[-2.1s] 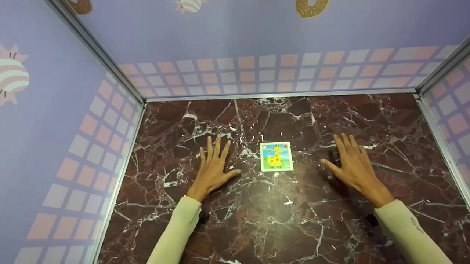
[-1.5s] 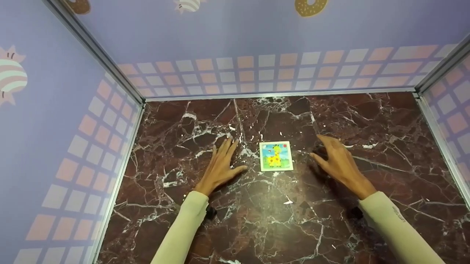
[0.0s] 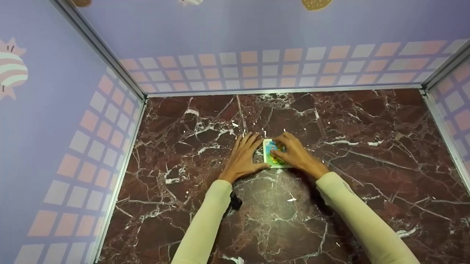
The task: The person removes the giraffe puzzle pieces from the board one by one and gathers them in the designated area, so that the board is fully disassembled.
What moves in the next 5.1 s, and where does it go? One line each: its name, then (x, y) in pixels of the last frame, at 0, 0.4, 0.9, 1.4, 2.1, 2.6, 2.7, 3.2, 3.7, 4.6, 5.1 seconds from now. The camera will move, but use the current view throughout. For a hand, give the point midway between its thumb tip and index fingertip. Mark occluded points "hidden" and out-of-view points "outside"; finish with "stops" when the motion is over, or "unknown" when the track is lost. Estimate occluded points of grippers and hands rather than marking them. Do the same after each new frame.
blue sky corner puzzle piece: (269, 144) (269, 144) (269, 144) (269, 144) (269, 144) (269, 145) (269, 145) (270, 146) (280, 144) (306, 141) (312, 141)
right hand: (269, 143) (268, 143) (267, 144) (267, 144) (268, 143) (271, 137) (271, 138) (270, 139) (283, 137) (307, 135) (313, 135)

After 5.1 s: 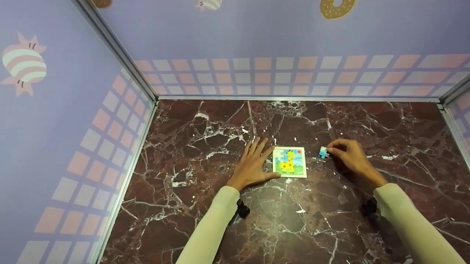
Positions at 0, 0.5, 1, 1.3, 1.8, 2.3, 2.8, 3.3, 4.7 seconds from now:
right hand: (325, 146) (323, 146) (322, 147) (322, 146) (313, 151) (303, 156) (292, 154) (285, 152) (280, 153)

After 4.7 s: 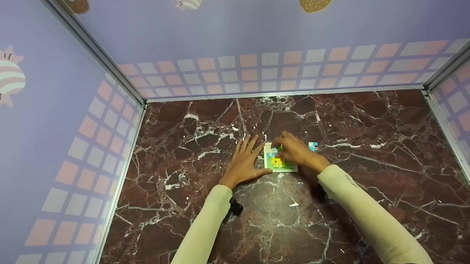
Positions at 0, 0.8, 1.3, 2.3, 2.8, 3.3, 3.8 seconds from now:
giraffe head puzzle piece: (277, 149) (276, 149) (284, 143) (312, 138) (322, 139) (324, 144) (324, 146)
right hand: (271, 149) (275, 144) (283, 139) (312, 134) (321, 134) (323, 138) (322, 140)

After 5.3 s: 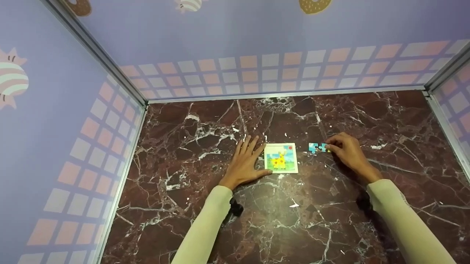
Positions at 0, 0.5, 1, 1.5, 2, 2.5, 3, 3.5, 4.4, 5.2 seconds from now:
right hand: (323, 142) (323, 142) (323, 142) (316, 144) (305, 146) (296, 148) (287, 149) (285, 150) (285, 148) (288, 143)

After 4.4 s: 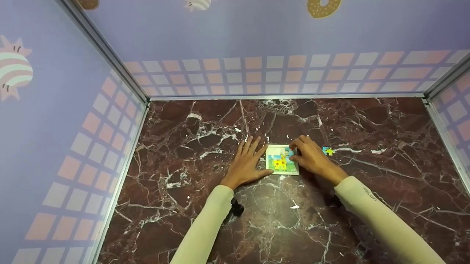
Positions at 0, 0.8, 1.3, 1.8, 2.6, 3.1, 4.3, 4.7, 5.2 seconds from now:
red sun corner puzzle piece: (290, 150) (292, 150) (300, 146) (313, 145) (332, 148) (340, 150) stops
right hand: (287, 150) (291, 145) (301, 141) (313, 140) (332, 142) (339, 143) stops

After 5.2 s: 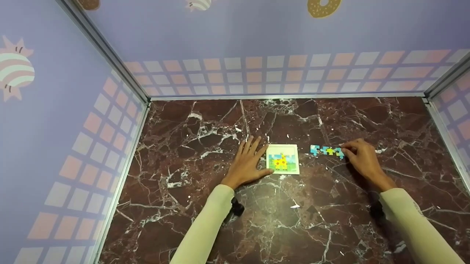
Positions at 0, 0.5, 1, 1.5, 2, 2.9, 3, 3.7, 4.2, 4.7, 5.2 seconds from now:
right hand: (339, 145) (338, 142) (325, 145) (310, 149) (297, 151) (276, 152) (274, 153) (273, 157) (273, 156) (273, 156) (278, 152)

